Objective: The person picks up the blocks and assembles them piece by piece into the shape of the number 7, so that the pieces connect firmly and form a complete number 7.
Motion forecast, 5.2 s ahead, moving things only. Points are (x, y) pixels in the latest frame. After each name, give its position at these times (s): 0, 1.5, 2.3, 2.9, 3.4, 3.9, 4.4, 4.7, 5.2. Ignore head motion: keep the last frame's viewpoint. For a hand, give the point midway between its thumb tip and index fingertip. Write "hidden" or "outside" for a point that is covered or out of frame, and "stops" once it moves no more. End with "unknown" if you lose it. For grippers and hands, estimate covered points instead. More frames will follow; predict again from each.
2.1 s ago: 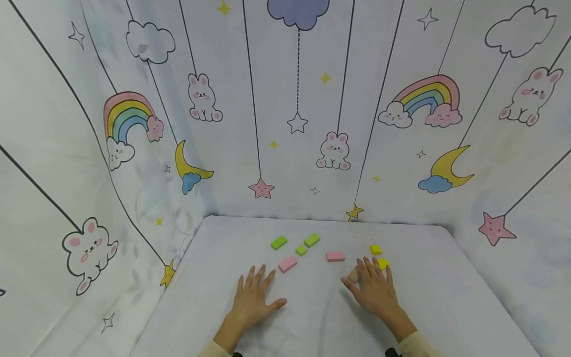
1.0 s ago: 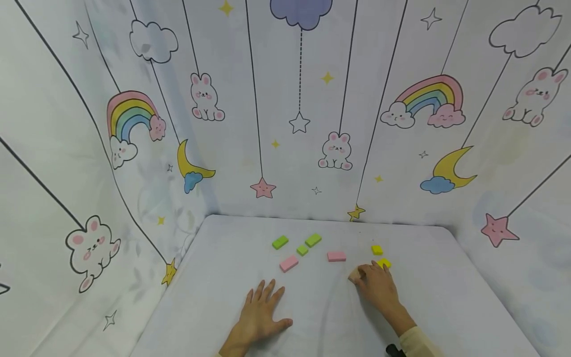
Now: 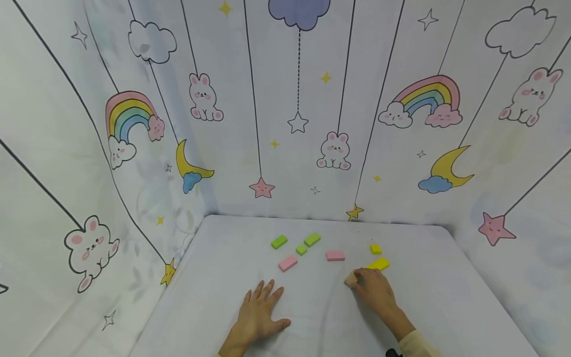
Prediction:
plain wooden block: (351, 281) (342, 290) (335, 298) (332, 304) (330, 310) (327, 315) (324, 320) stops
right hand: (356, 281) (346, 291) (341, 301) (338, 307) (335, 312) (331, 319) (328, 324) stops

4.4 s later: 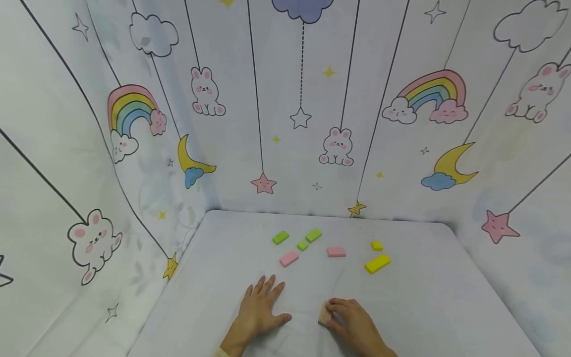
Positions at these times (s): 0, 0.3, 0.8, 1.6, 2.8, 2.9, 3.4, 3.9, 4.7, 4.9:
right hand: (329, 319) (329, 318) (328, 320) (340, 284) (343, 262) (343, 262) (343, 255) (338, 250) (339, 255) (339, 256)

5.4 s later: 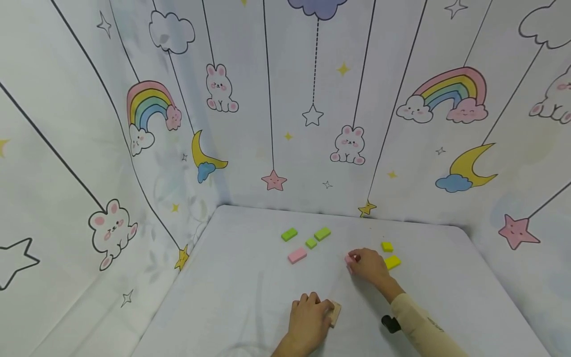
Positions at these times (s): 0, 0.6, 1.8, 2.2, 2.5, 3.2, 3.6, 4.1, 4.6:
pink rectangular block: (350, 260) (353, 268) (346, 282) (344, 286) (342, 288) (340, 292) stops
right hand: (351, 259) (353, 265) (348, 277) (346, 281) (345, 283) (343, 287) stops

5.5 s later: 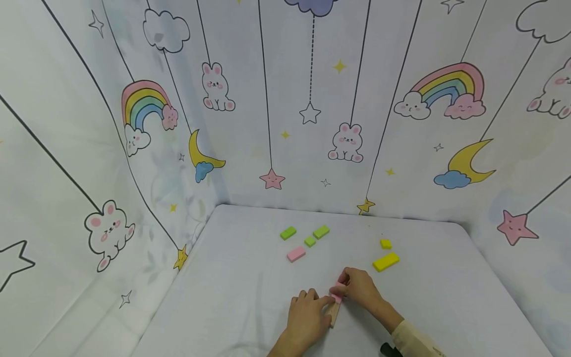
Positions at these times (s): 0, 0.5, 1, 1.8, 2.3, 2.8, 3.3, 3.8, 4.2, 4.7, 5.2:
right hand: (338, 289) (337, 291) (338, 291) (338, 278) (335, 252) (332, 237) (331, 234) (326, 231) (325, 233) (325, 234) (329, 238)

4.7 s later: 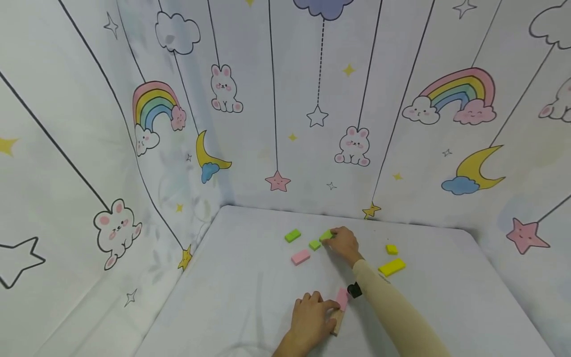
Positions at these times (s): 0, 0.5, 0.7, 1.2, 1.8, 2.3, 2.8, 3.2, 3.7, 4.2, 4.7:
light green rectangular block: (327, 236) (329, 239) (330, 241) (333, 245) (335, 251) (336, 254) (338, 258) (339, 260) (340, 262) (342, 267) (343, 270)
right hand: (330, 238) (333, 242) (334, 243) (337, 248) (339, 252) (341, 256) (343, 259) (344, 262) (345, 265) (347, 269) (347, 273)

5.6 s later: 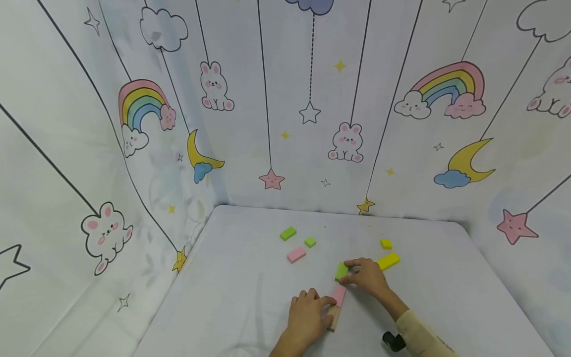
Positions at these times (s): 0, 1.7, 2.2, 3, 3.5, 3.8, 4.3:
right hand: (345, 275) (348, 278) (347, 278) (347, 279) (347, 278) (347, 278) (365, 263)

